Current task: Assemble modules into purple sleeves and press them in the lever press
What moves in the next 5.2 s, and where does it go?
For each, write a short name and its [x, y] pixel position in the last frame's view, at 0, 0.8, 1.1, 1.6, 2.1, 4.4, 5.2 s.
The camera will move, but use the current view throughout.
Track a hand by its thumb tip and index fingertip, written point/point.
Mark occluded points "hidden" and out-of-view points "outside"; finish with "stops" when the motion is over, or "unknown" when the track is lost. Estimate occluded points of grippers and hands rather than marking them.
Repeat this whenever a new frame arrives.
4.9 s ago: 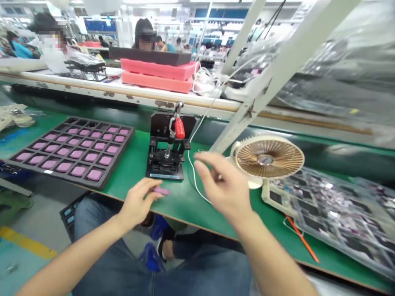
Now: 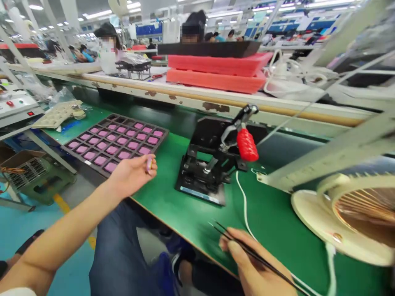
purple module with yellow-edged battery: [149, 164] [198, 250] [196, 249] [194, 244] [202, 238] [203, 235] [189, 236]
black tweezers: hidden outside outside outside [312, 199] outside [227, 275]
left hand: [150, 155]/[153, 156] [210, 252]/[211, 249] [206, 251]/[208, 250] [203, 246]/[206, 237] [205, 234]/[208, 232] [195, 228]/[198, 220] [192, 248]/[186, 226]

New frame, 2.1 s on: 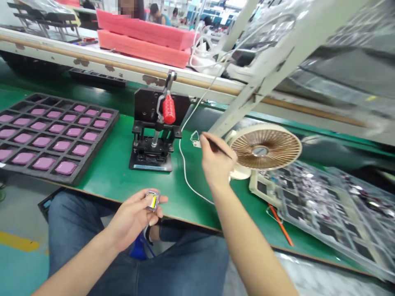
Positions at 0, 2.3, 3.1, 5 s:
purple module with yellow-edged battery: [152, 200] [150, 196] [138, 201] [172, 235]
black tweezers: [217, 147] [238, 245] [172, 218] hidden
left hand: [155, 196]/[158, 193] [142, 194]/[147, 187] [140, 210]/[136, 194] [168, 241]/[173, 216]
right hand: [202, 138]/[200, 136] [192, 219]/[191, 213] [150, 209]/[149, 212] unknown

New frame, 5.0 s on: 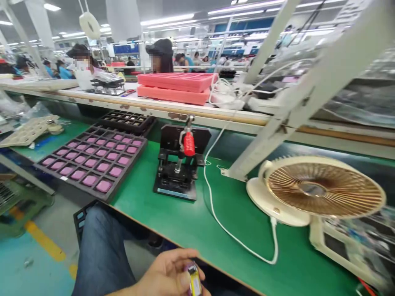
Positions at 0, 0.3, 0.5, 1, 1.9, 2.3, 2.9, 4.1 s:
purple module with yellow-edged battery: [194, 280] [177, 275] [147, 240] [155, 250] [154, 238] [155, 247] [168, 237] [143, 196]
purple back cover: hidden [194, 253] [159, 231] [160, 253] [156, 238] [157, 248] [168, 236] [143, 196]
black tweezers: hidden hidden [171, 250] outside [166, 292] [166, 290] [189, 239] hidden
left hand: [189, 285]/[196, 256] [175, 284]/[183, 260] [148, 249]/[154, 232] [152, 266]/[155, 235] [155, 247]/[157, 225] [154, 248]/[155, 236] [155, 233]/[172, 225] [143, 199]/[147, 191]

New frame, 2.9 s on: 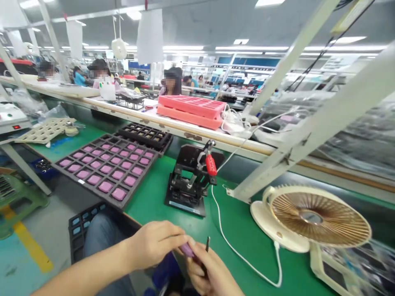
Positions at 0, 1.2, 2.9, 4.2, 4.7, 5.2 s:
purple module with yellow-edged battery: [187, 249] [161, 207] hidden hidden hidden hidden
purple back cover: [187, 248] [161, 207] hidden hidden hidden hidden
black tweezers: [206, 253] hidden [123, 140] hidden [145, 183] [149, 174]
black foam tray of purple cases: [106, 167] [106, 167] [106, 167] [112, 166] [100, 172] [109, 162]
left hand: [174, 244]/[193, 238] [161, 210]/[165, 202] [188, 202]/[196, 190] [88, 177]/[89, 179] [85, 189]/[81, 182] [86, 169]/[85, 173]
right hand: [190, 236]/[189, 261] [187, 195]/[181, 186] [123, 141]/[129, 149] unknown

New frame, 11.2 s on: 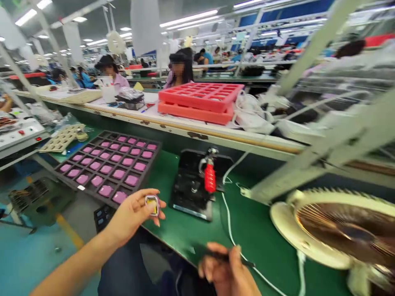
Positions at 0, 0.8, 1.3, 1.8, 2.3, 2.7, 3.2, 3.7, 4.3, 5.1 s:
purple module with yellow-edged battery: [152, 206] [190, 244] [185, 242] [191, 246] [189, 237] [188, 244] [193, 254] [201, 265] [208, 246] [196, 245]
black tweezers: [228, 258] [224, 289] [220, 292] outside [270, 225] [245, 190] outside outside outside [219, 278]
small metallic component: hidden hidden hidden hidden hidden hidden hidden hidden outside [203, 255]
left hand: [155, 202]/[158, 192] [200, 247]/[200, 234] [191, 244]/[195, 232] [199, 249]/[199, 236] [195, 235]/[195, 229] [186, 236]/[191, 235] [193, 249]/[192, 238] [200, 256]/[198, 246] [206, 238]/[203, 232] [198, 248]/[192, 233]
right hand: [227, 252]/[205, 246] [201, 265]/[198, 258] [199, 265]/[193, 257] [201, 266]/[199, 260] [250, 208]/[248, 202] [235, 179]/[236, 182] outside outside outside/[313, 294] [208, 264]/[202, 260]

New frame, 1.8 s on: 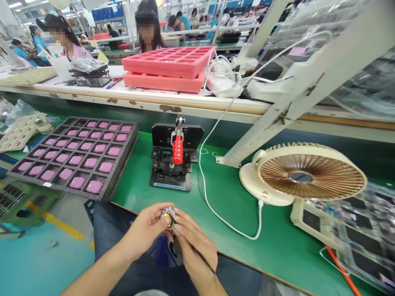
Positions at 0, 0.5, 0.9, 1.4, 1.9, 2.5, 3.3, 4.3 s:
purple module with yellow-edged battery: [168, 217] [168, 209] [168, 215] [172, 222] [180, 229] [184, 213] [173, 214] hidden
black tweezers: [196, 251] [236, 183] [217, 157] outside [377, 214] [287, 254] [193, 237] hidden
small metallic component: hidden hidden hidden hidden hidden [267, 237] [179, 222] hidden
left hand: [174, 218]/[177, 206] [172, 206]/[174, 201] [165, 209]/[171, 206] [172, 218]/[172, 209] [178, 223]/[178, 214] [181, 207]/[180, 201] [175, 217]/[170, 205] unknown
right hand: [179, 231]/[175, 227] [220, 172]/[218, 167] [208, 148]/[210, 151] [383, 252]/[362, 248] [356, 216]/[370, 218] [271, 237]/[265, 229] [184, 227]/[178, 226] outside

